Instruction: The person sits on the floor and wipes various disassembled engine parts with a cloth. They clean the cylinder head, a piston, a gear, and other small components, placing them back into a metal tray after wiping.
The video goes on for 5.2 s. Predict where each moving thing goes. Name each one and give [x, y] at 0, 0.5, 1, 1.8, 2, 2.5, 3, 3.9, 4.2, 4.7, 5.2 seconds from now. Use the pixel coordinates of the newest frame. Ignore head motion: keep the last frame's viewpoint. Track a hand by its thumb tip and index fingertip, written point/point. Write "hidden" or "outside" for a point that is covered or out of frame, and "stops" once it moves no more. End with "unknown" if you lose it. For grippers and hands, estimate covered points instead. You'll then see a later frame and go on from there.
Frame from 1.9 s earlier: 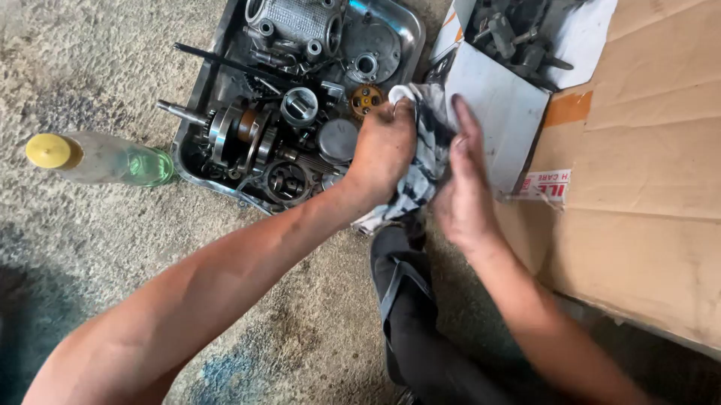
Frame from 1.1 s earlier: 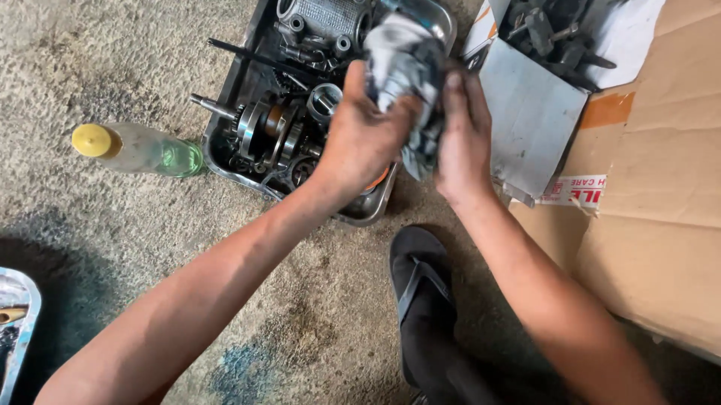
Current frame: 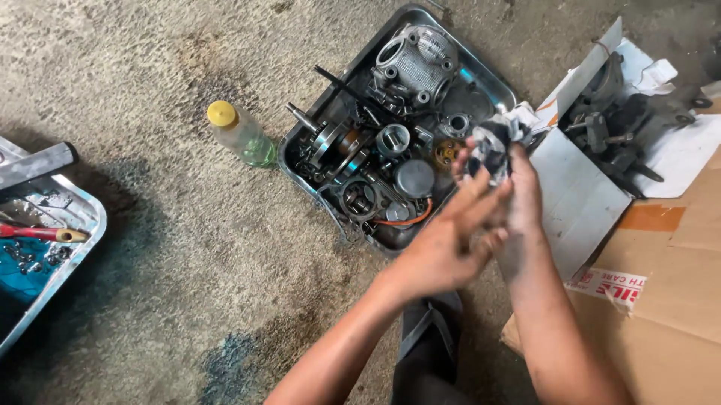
black-and-white striped cloth: [496, 144] [437, 228] [417, 267] [410, 259] [405, 258] [397, 267] [401, 284] [362, 358] [343, 390] outside [405, 252]
plastic bottle with yellow cap: [242, 135] [242, 135] [229, 155] [138, 120] stops
metal tray of engine parts: [397, 129] [397, 129] [387, 141] [393, 136] [385, 145] [390, 147] [400, 151] [343, 217] [318, 245] [293, 275] [253, 299]
left hand: [492, 228]/[500, 179] [234, 212]/[221, 212] [254, 154]/[196, 136] [215, 188]/[222, 194] [298, 203]/[303, 205] [298, 197]/[303, 205] [295, 210]/[301, 215] [236, 291]/[245, 290] [212, 326]/[220, 323] [173, 356]/[182, 347] [122, 384]/[136, 377]
right hand: [519, 135]/[471, 141] [453, 196]/[449, 205] [421, 235]/[420, 236] [409, 228]/[404, 219] [403, 229]/[397, 220] [396, 236]/[391, 236] [402, 249]/[395, 247] [355, 321]/[350, 328] [332, 351]/[330, 364] [303, 384]/[301, 396] [403, 227]/[405, 204]

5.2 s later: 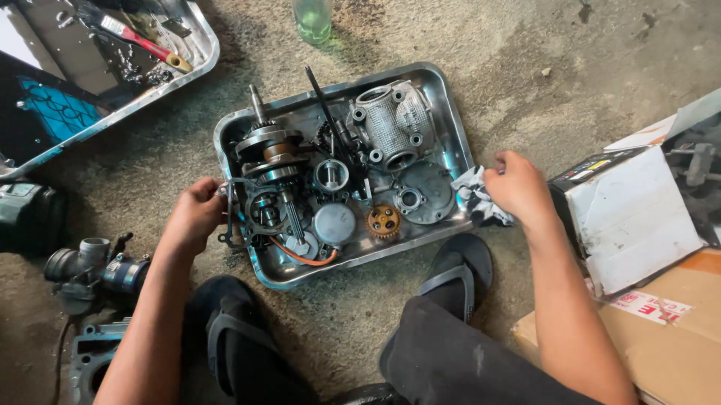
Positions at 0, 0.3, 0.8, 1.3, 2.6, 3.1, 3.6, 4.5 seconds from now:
black-and-white striped cloth: [479, 197] [464, 205] [455, 196] [472, 198] hidden hidden outside outside
metal tray of engine parts: [346, 175] [340, 175] [345, 173] [372, 204] stops
left hand: [231, 189]/[239, 192] [222, 184]/[228, 189] [215, 189]/[223, 194] [187, 199]/[156, 182] [181, 353]/[153, 267] unknown
right hand: [489, 171]/[497, 157] [462, 176]/[466, 168] [450, 168]/[453, 165] [492, 173]/[474, 167] unknown

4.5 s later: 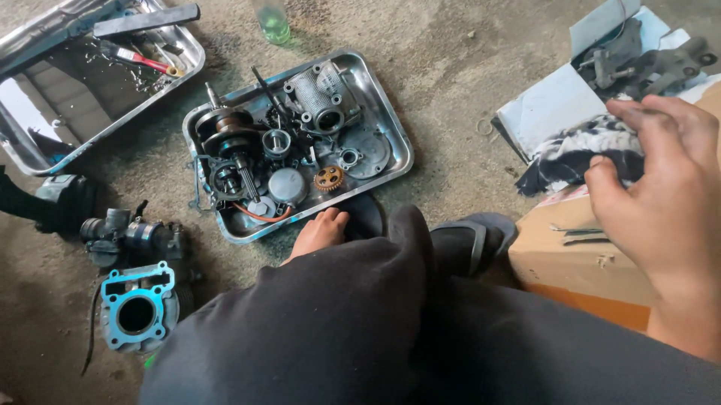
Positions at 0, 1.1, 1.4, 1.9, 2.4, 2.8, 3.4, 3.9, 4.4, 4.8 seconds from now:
black-and-white striped cloth: [580, 154] [561, 166] [558, 162] [450, 156] [385, 153] [493, 2] [420, 80] [362, 94] [350, 78] [366, 61]
left hand: [346, 240]/[344, 226] [385, 239]/[398, 221] [398, 242]/[422, 210] [388, 201]/[395, 165] [252, 219]/[260, 224] [69, 250]/[99, 233] [203, 143]/[193, 136] [240, 136]/[220, 128] [269, 131]/[248, 106] [274, 144]/[267, 130]
right hand: [604, 165]/[619, 127] [583, 168]/[594, 131] [574, 163]/[584, 128] [467, 161]/[462, 116] [412, 163]/[388, 109] [516, 16]/outside [439, 66]/[433, 53] [374, 79]/[362, 70] [370, 47]/[365, 36] [390, 23]/[379, 20]

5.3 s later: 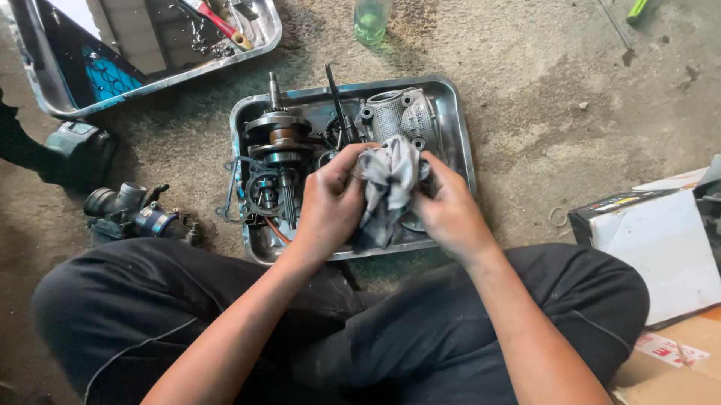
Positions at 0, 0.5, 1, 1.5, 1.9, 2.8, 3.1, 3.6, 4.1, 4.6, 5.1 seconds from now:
black-and-white striped cloth: [390, 182] [439, 150] [507, 151] [504, 139] [410, 139] [427, 174] [431, 166] [447, 180] [425, 87] [429, 161] [380, 186]
gray finned cylinder head: [399, 118] [399, 118] [399, 118] [399, 118] [399, 118] [402, 131] [401, 139] [413, 169] [421, 160] [365, 107] [340, 190]
left hand: [366, 163]/[375, 147] [275, 111]/[290, 101] [440, 219]/[450, 162] [372, 183]/[373, 146] [374, 170]/[368, 137] [335, 143]/[339, 138] [323, 117]/[361, 116] [346, 110]/[409, 136] [423, 143]/[373, 48] [310, 93]/[325, 45] [307, 167]/[343, 117]
right hand: [405, 186]/[400, 148] [596, 123]/[550, 88] [611, 126]/[566, 100] [542, 122]/[527, 95] [402, 106]/[426, 89] [422, 90]/[439, 74] [454, 87]/[451, 72] [487, 122]/[468, 112] [510, 87]/[481, 64] [467, 125]/[448, 102] [406, 143]/[374, 122]

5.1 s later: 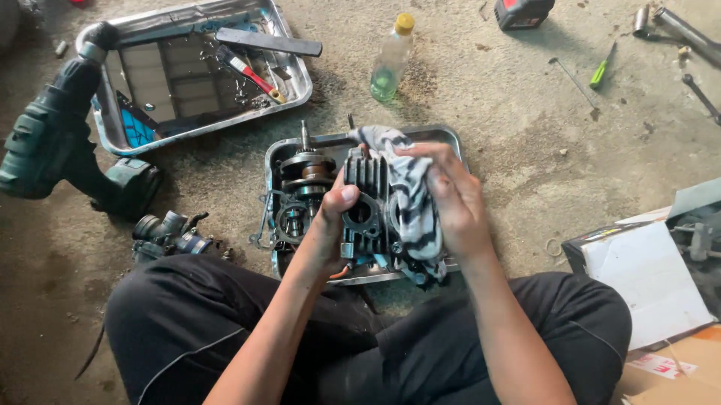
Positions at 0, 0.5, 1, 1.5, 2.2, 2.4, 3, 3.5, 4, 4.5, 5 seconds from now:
black-and-white striped cloth: [411, 202] [397, 148] [448, 159] [360, 165] [342, 179] [344, 187] [417, 176] [383, 191] [441, 185] [386, 190] [359, 188]
gray finned cylinder head: [377, 206] [371, 207] [384, 202] [322, 180] [324, 185] [334, 183] [331, 177] [336, 180] [329, 171] [324, 173] [315, 184]
left hand: [355, 186]/[373, 149] [330, 178]/[366, 154] [345, 189]/[360, 157] [274, 165]/[317, 144] [275, 164]/[321, 143] [281, 166]/[325, 149] [278, 167]/[330, 152] [293, 174]/[341, 159] [265, 166]/[312, 150] [260, 182]/[303, 160] [255, 196]/[294, 173]
right hand: [433, 167]/[405, 151] [404, 178]/[396, 143] [493, 125]/[463, 117] [389, 215]/[371, 188] [358, 212]/[356, 177] [363, 215]/[367, 182] [505, 159]/[488, 141] [347, 216]/[360, 192] [458, 166]/[448, 147] [359, 215]/[366, 210] [354, 236]/[344, 202]

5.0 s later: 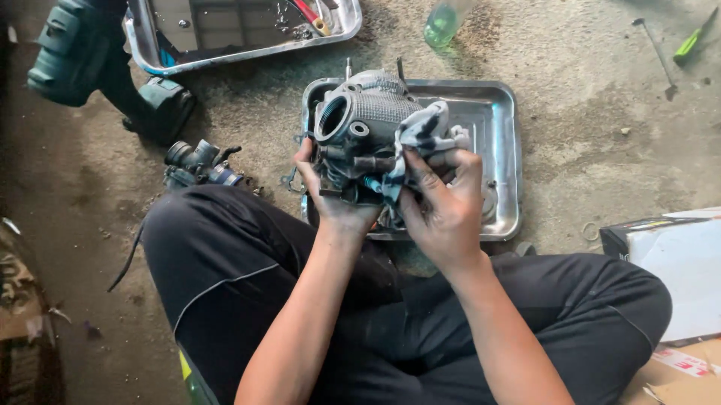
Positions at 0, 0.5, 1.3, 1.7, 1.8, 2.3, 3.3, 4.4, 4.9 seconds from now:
black-and-white striped cloth: [419, 141] [423, 156] [427, 167] [425, 181] [436, 199] [428, 183] [428, 205] [408, 219] [381, 219]
gray finned cylinder head: [366, 133] [365, 129] [354, 125] [363, 124] [376, 130] [367, 125] [357, 118] [382, 134] [358, 126]
left hand: [302, 137]/[346, 117] [297, 134]/[347, 108] [289, 141]/[332, 112] [288, 126]/[339, 106] [291, 125]/[341, 104] [295, 126]/[338, 101] [280, 124]/[327, 96] [303, 133]/[337, 120] [281, 130]/[324, 109]
right hand: [403, 191]/[404, 153] [415, 180]/[419, 170] [437, 177]/[439, 171] [422, 215]/[424, 210] [412, 223]/[406, 213] [423, 193]/[422, 198] [433, 213]/[432, 205] [361, 226]/[367, 221] [345, 240]/[346, 224]

